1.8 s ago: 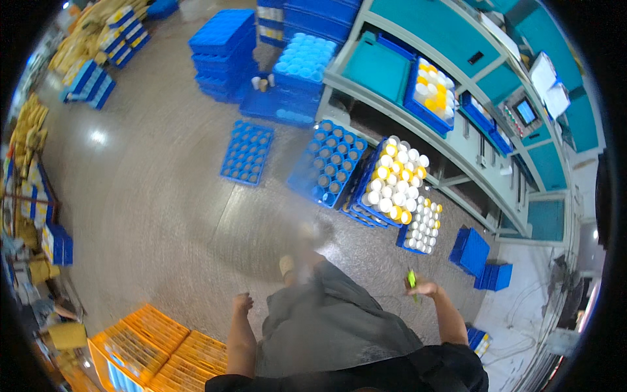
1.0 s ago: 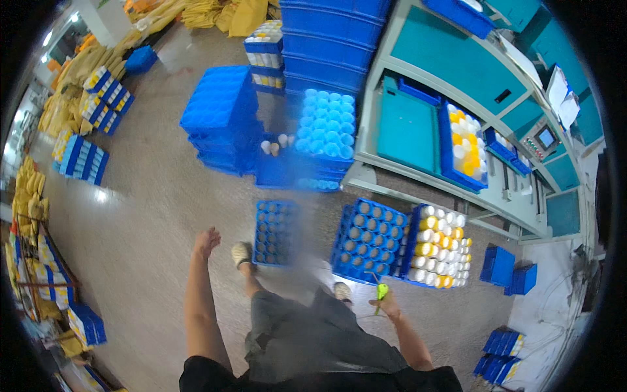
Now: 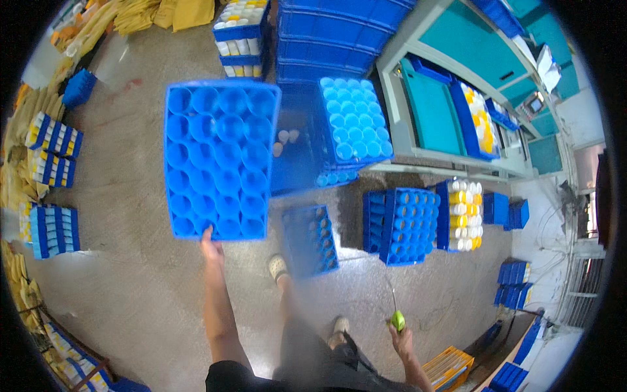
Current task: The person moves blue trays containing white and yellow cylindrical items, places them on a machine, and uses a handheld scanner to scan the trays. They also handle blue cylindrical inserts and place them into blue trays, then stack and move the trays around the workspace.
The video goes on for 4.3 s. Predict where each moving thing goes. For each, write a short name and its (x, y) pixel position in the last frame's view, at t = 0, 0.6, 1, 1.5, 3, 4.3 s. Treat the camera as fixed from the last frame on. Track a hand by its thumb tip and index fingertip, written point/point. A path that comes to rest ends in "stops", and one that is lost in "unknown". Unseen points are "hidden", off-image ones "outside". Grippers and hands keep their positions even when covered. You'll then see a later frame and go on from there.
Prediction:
blue tray with blue cylindrical inserts: (220, 160) (389, 334) (415, 338) (422, 331) (431, 160) (445, 109)
green handheld tool with thin metal nozzle: (398, 320) (409, 375) (430, 382) (435, 380) (476, 317) hidden
left hand: (211, 226)/(207, 218) (355, 329)/(339, 319) (397, 327)/(393, 313) (410, 323)/(407, 307) (412, 188)/(407, 189) (446, 148)/(442, 147)
right hand: (389, 327)/(393, 320) (408, 383)/(411, 384) (427, 388)/(427, 389) (434, 384)/(434, 384) (475, 322)/(472, 328) (510, 259)/(507, 260)

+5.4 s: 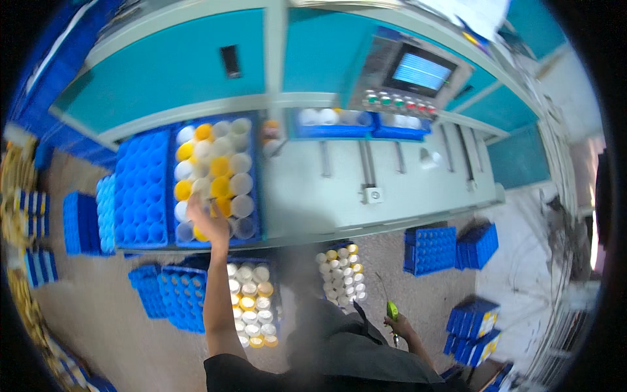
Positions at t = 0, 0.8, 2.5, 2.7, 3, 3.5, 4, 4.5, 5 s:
green handheld tool with thin metal nozzle: (392, 311) (384, 351) outside hidden hidden hidden hidden hidden hidden
left hand: (213, 203)/(199, 194) (354, 109)/(364, 93) (417, 351)/(413, 350) (417, 363)/(412, 362) (389, 382)/(385, 379) (398, 374)/(394, 374) (397, 357)/(393, 355) (384, 329)/(378, 329) (394, 301)/(386, 305)
right hand: (386, 318)/(388, 320) (380, 356)/(375, 357) outside outside outside (433, 362)/(431, 359) (421, 349)/(418, 347) (426, 305)/(424, 302) (487, 103)/(489, 96)

